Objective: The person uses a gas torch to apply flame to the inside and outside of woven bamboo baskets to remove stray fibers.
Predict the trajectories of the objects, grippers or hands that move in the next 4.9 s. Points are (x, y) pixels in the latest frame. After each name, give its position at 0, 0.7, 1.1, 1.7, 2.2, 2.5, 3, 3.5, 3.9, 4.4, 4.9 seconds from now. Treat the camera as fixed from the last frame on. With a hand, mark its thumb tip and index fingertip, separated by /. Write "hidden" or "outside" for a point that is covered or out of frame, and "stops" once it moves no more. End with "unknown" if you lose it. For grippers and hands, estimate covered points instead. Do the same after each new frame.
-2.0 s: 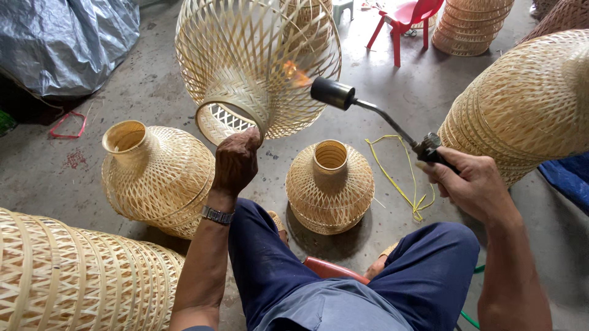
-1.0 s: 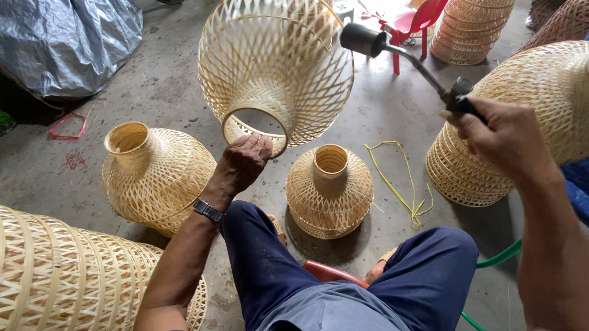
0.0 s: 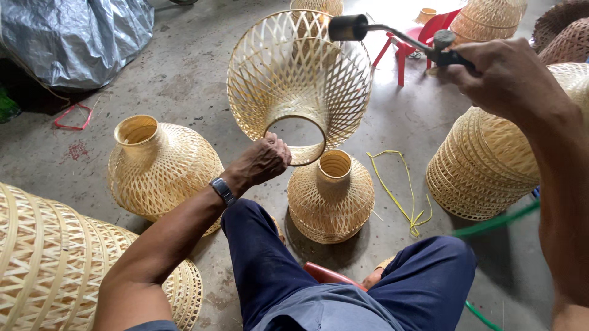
gas torch with green hose: (401, 36) (382, 81) (371, 100) (357, 141) (401, 138) (421, 125) (439, 118) (392, 81) (396, 85) (405, 97) (419, 124)
flared woven bamboo basket: (298, 83) (282, 80) (287, 85) (263, 78) (248, 121) (273, 157) (277, 140) (301, 157) (306, 159) (298, 152) (257, 119)
left hand: (282, 155)/(278, 146) (279, 143)/(274, 145) (273, 127)/(271, 132) (242, 137)/(242, 131) (240, 145)/(243, 139) (239, 151)/(243, 146) (239, 160)/(245, 157) (249, 165)/(257, 164) (249, 173)/(258, 173) (245, 160)/(256, 161) (225, 142)/(232, 144)
right hand: (447, 69)/(441, 65) (431, 109)/(441, 101) (424, 130)/(421, 122) (401, 173)/(393, 163) (451, 170)/(444, 174) (476, 154)/(468, 159) (494, 149)/(499, 161) (441, 112)/(438, 116) (439, 115)/(436, 113) (444, 127)/(443, 121) (462, 153)/(464, 144)

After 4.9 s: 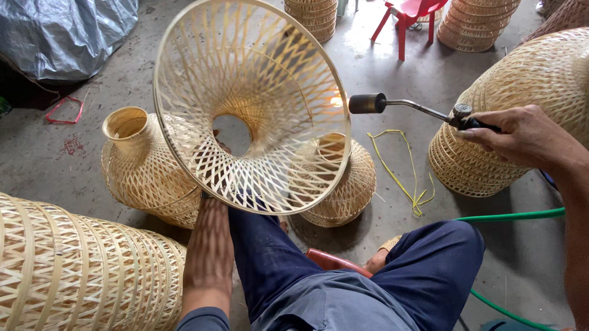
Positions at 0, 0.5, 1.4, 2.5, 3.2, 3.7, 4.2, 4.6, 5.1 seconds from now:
gas torch with green hose: (419, 107) (410, 138) (409, 133) (382, 105) (375, 126) (427, 70) (421, 74) (429, 84) (473, 86)
flared woven bamboo basket: (250, 109) (242, 99) (253, 113) (302, 148) (286, 134) (291, 150) (320, 156) (366, 175) (353, 134)
left hand: (219, 134)/(226, 136) (191, 131)/(196, 135) (191, 124)/(203, 144) (226, 152)/(239, 147) (238, 154)/(252, 151) (259, 170)/(274, 164) (277, 177)/(299, 171) (274, 180)/(292, 174) (263, 148)/(254, 128)
right hand: (465, 135)/(466, 125) (463, 165)/(461, 152) (475, 166)/(468, 164) (417, 140)/(411, 135) (406, 158)/(420, 158) (424, 125)/(432, 143) (417, 135)/(423, 142) (436, 138)/(445, 139) (478, 133)/(484, 139)

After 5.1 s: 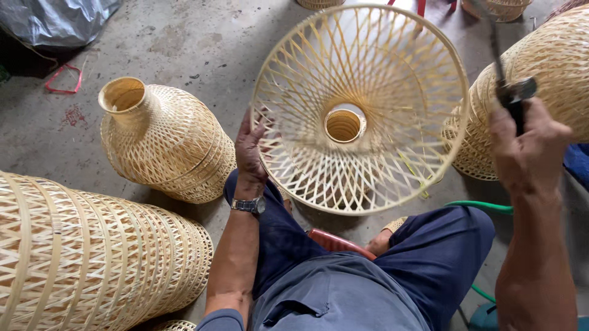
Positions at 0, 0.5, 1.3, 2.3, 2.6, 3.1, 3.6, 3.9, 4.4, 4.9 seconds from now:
gas torch with green hose: (497, 55) (339, 111) (401, 95) (350, 88) (361, 77) (346, 98) (356, 91) (369, 60) (321, 131) (365, 108)
flared woven bamboo basket: (359, 110) (344, 83) (307, 68) (306, 62) (319, 64) (323, 64) (331, 69) (324, 69) (317, 48) (278, 36)
left hand: (263, 125)/(253, 104) (248, 110)/(235, 90) (227, 105)/(206, 83) (228, 119)/(204, 96) (237, 121)/(215, 97) (233, 118)/(214, 93) (240, 119)/(224, 94) (239, 118)/(220, 95) (223, 102)/(203, 78) (193, 85)/(165, 62)
right hand: (499, 109)/(504, 115) (376, 144)/(381, 137) (419, 140)/(432, 138) (376, 124)/(387, 122) (384, 118)/(396, 113) (383, 133)/(390, 133) (382, 119)/(389, 117) (395, 99)/(409, 96) (370, 161)/(369, 149) (394, 148)/(408, 143)

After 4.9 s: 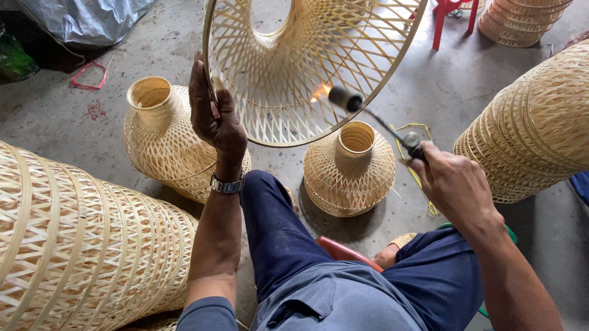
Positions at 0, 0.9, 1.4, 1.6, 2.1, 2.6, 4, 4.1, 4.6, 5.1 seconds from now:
gas torch with green hose: (382, 122) (428, 126) (408, 112) (409, 108) (402, 153) (393, 93) (356, 139) (344, 139) (407, 71) (338, 93)
flared woven bamboo basket: (306, 48) (309, 56) (330, 78) (342, 85) (346, 87) (353, 94) (350, 79) (352, 81) (350, 111) (387, 156)
left hand: (221, 88)/(198, 64) (224, 99)/(201, 75) (242, 110)/(229, 87) (254, 113)/(241, 92) (255, 113)/(243, 91) (258, 114)/(248, 92) (254, 113)/(239, 91) (256, 114)/(240, 93) (293, 138)/(290, 120) (360, 183)/(359, 159)
right hand: (407, 163)/(422, 159) (457, 180)/(460, 172) (434, 154)/(441, 152) (427, 150)/(432, 147) (431, 190)/(437, 187) (422, 146)/(423, 136) (387, 179)/(388, 169) (384, 179)/(381, 173) (402, 155)/(405, 147) (359, 159)/(359, 160)

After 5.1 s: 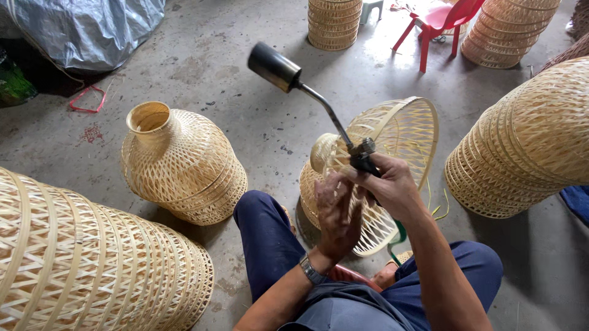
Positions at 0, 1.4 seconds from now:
gas torch with green hose: (329, 110) (439, 109)
flared woven bamboo basket: (377, 170) (192, 88)
left hand: (352, 197)/(350, 173) (153, 65)/(145, 51)
right hand: (350, 173)/(350, 173) (439, 175)/(441, 170)

